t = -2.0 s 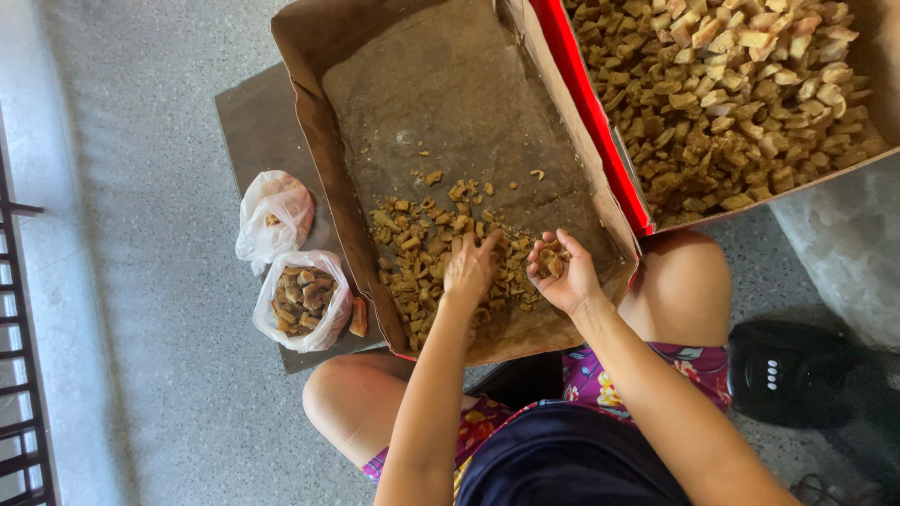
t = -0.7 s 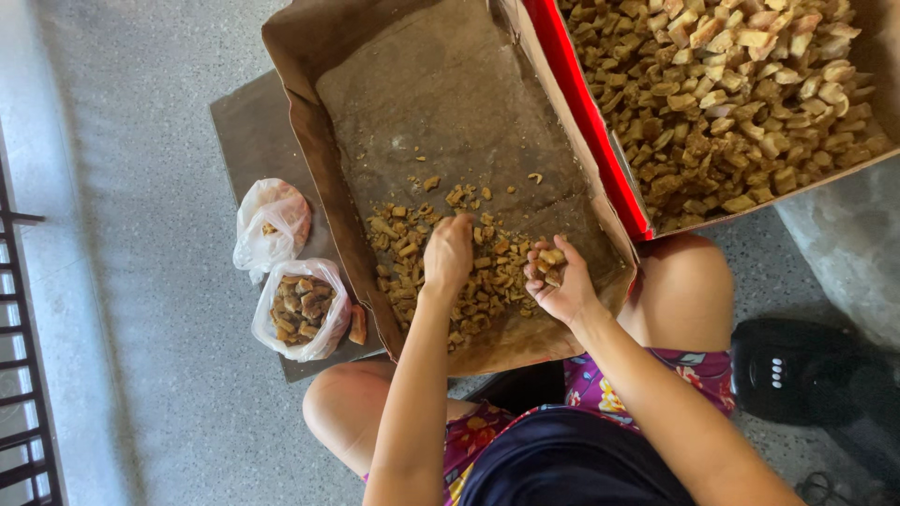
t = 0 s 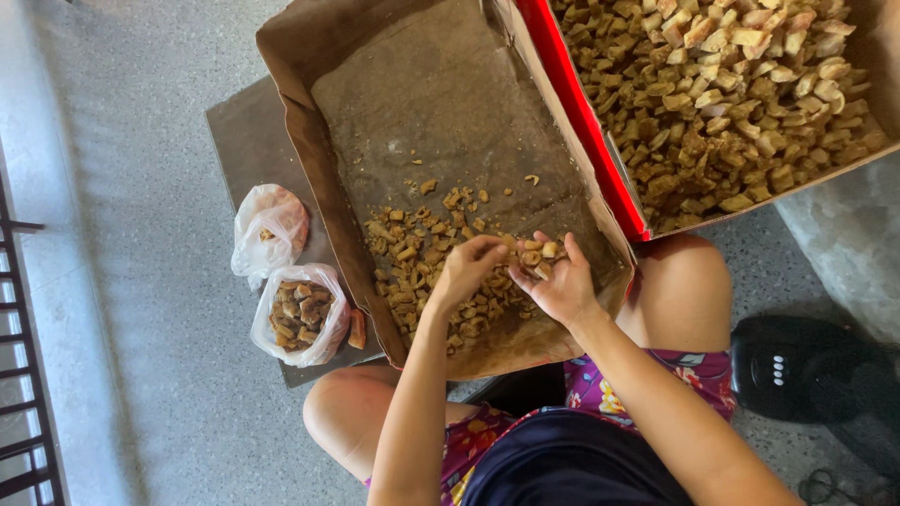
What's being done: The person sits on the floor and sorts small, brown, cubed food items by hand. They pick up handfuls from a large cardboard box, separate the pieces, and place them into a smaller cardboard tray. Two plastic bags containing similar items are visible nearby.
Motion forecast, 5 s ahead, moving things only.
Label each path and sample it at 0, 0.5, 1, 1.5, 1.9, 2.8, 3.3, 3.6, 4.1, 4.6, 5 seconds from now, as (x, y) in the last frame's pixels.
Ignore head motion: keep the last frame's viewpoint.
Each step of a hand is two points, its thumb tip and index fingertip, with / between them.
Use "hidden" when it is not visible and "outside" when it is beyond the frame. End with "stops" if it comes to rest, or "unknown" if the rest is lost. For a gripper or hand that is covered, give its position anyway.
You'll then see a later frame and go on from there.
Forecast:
handful of brown food cubes: (539, 256) (576, 236) (589, 214) (552, 241) (552, 242) hidden hidden hidden hidden hidden hidden
left hand: (502, 250)/(503, 243) (497, 249)/(491, 240) (520, 260)/(519, 250) (530, 251)/(522, 225) (464, 271)/(460, 258) (446, 261)/(442, 248) (472, 247)/(466, 229) (501, 256)/(500, 233) (435, 239)/(434, 216) (433, 237)/(437, 234) (434, 243)/(431, 236)
right hand: (569, 235)/(540, 237) (595, 206)/(573, 213) (615, 189)/(588, 183) (569, 223)/(543, 215) (571, 212)/(551, 214) (599, 141)/(592, 142) (524, 240)/(524, 218) (523, 228)/(513, 231) (531, 227)/(520, 232) (536, 222)/(515, 226) (537, 222)/(517, 225)

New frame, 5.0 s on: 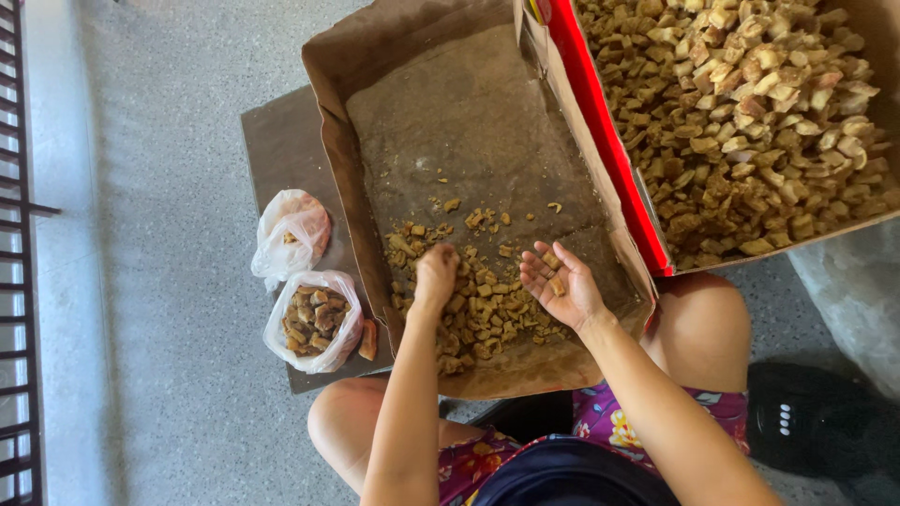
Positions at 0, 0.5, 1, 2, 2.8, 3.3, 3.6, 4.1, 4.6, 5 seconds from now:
handful of brown food cubes: (551, 271) (552, 268) (536, 270) (525, 285) (540, 285) (543, 283) (534, 283) (535, 289) (552, 277) (547, 281)
left hand: (454, 256)/(451, 250) (464, 268)/(460, 254) (505, 260)/(501, 251) (444, 285)/(442, 272) (461, 283)/(462, 264) (473, 273)/(469, 270) (456, 267)/(464, 268) (533, 282)/(537, 261) (462, 265)/(472, 251) (476, 280)/(475, 262)
right hand: (559, 244)/(539, 245) (559, 243)/(539, 244) (545, 240)/(524, 244) (536, 263)/(512, 252) (550, 252)/(534, 261) (557, 250)/(536, 256) (557, 247)/(525, 249) (550, 250)/(515, 254) (561, 249)/(556, 247) (572, 247)/(544, 248)

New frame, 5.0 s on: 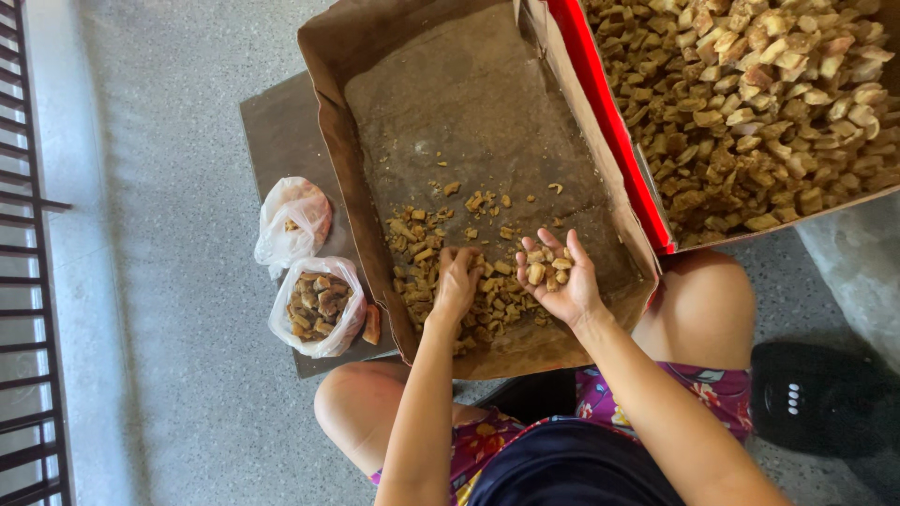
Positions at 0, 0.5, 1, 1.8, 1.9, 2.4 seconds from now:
left hand: (477, 268)/(476, 250) (460, 260)/(455, 248) (477, 256)/(479, 244) (495, 258)/(492, 233) (516, 266)/(515, 236) (392, 236)/(393, 223)
right hand: (573, 231)/(545, 234) (557, 239)/(543, 235) (564, 238)/(551, 236) (569, 232)/(534, 232) (563, 232)/(531, 232) (557, 240)/(548, 242)

